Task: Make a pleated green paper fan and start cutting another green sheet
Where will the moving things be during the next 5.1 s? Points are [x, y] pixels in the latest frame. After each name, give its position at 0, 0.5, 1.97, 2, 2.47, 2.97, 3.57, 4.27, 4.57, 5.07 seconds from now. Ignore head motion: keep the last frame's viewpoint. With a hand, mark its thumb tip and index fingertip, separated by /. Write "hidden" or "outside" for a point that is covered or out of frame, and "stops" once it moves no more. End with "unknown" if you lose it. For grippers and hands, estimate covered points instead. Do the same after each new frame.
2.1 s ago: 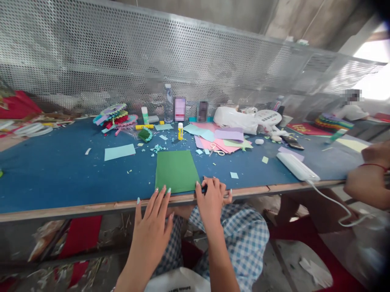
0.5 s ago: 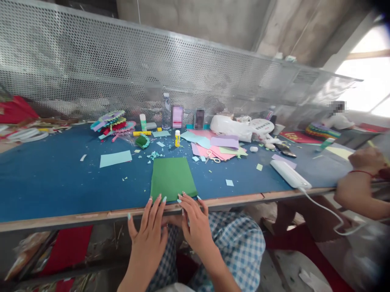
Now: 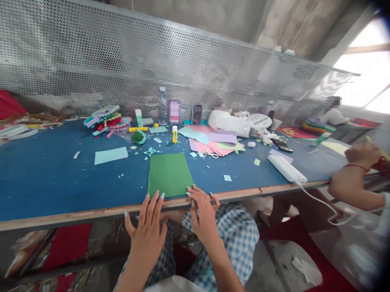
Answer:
dark green paper sheet: [170, 175] [172, 174] hidden hidden [179, 209] [173, 214] [174, 215] [171, 215] [171, 216] [175, 215]
right hand: [198, 204]/[189, 196] [203, 201]/[200, 193] [205, 203]/[203, 196] [205, 203]/[203, 196] [197, 186]/[196, 174] [185, 184]/[182, 184] [182, 188]/[184, 186] [182, 189]/[181, 189] [182, 191]/[182, 189] [184, 188]/[181, 188]

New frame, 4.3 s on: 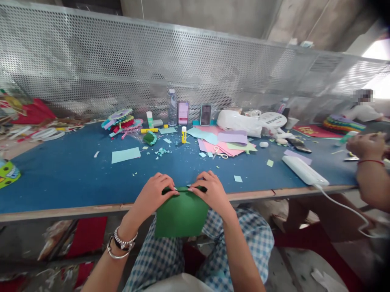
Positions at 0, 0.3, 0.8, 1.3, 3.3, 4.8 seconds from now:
dark green paper sheet: [182, 213] [181, 213] [185, 213] [185, 209] hidden [186, 168]
right hand: [192, 188]/[191, 188] [192, 189]/[191, 188] [194, 186]/[191, 186] [195, 184]/[192, 187] [205, 188]/[219, 162] [201, 179]/[200, 178]

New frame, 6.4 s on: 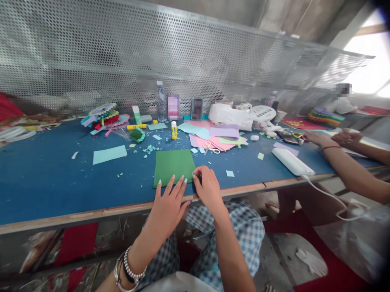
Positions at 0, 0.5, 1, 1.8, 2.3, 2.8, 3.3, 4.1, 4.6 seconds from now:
dark green paper sheet: [175, 166] [174, 167] [175, 167] [175, 167] [170, 240] [168, 213] [170, 214] stops
left hand: [189, 201]/[188, 183] [186, 201]/[185, 182] [180, 201]/[181, 183] [175, 187]/[177, 185] [164, 197]/[166, 202] [161, 179]/[165, 181] [156, 186]/[158, 185] [151, 193]/[151, 192] [149, 195]/[151, 194]
right hand: [199, 177]/[195, 175] [198, 178]/[195, 173] [202, 185]/[194, 170] [196, 198]/[193, 185] [227, 182]/[214, 177] [179, 178]/[174, 178] [181, 180]/[177, 182] [178, 184]/[178, 185] [178, 183]/[175, 177]

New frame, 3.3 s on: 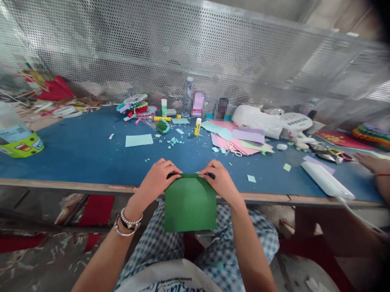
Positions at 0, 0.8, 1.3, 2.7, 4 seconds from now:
dark green paper sheet: [190, 203] [193, 205] [191, 205] [184, 241] [208, 135]
left hand: [181, 174]/[181, 174] [176, 179]/[175, 179] [174, 181]/[175, 180] [180, 210]/[185, 208] [172, 144]/[184, 138]
right hand: [204, 174]/[199, 175] [200, 177]/[200, 178] [202, 175]/[199, 170] [212, 211]/[208, 214] [250, 149]/[242, 141]

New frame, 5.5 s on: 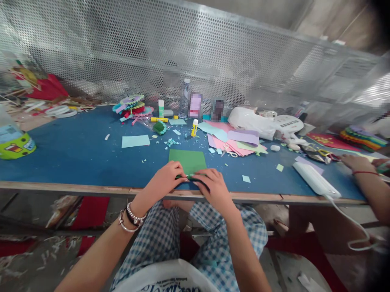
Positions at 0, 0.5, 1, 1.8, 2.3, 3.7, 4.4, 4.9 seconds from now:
dark green paper sheet: [188, 162] [188, 163] [198, 261] [192, 200] [193, 200] [190, 203] [190, 165] [189, 164]
left hand: [188, 179]/[185, 180] [188, 177]/[185, 179] [196, 210]/[197, 219] [176, 178]/[183, 177] [173, 191]/[182, 182] [185, 179]/[186, 173] [186, 179]/[189, 178] [183, 174]/[185, 174]
right hand: [199, 180]/[194, 175] [198, 191]/[193, 179] [222, 214]/[209, 213] [204, 175]/[198, 174] [204, 175]/[199, 173] [204, 178]/[199, 176] [202, 181]/[200, 177] [201, 175]/[206, 178]

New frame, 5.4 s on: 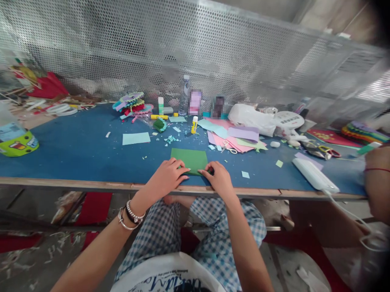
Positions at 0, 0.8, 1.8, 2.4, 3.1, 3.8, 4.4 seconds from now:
dark green paper sheet: [189, 161] [201, 197] [186, 195] [185, 195] [189, 196] [187, 198] [182, 163]
left hand: [186, 175]/[190, 171] [187, 166]/[189, 171] [181, 172]/[184, 172] [168, 180]/[176, 176] [177, 186]/[176, 176] [184, 178]/[186, 176] [182, 174]/[184, 176]
right hand: [200, 170]/[206, 172] [223, 162]/[214, 163] [202, 172]/[199, 173] [211, 180]/[204, 178] [201, 175]/[199, 175] [205, 179]/[200, 171] [195, 178]/[191, 173]

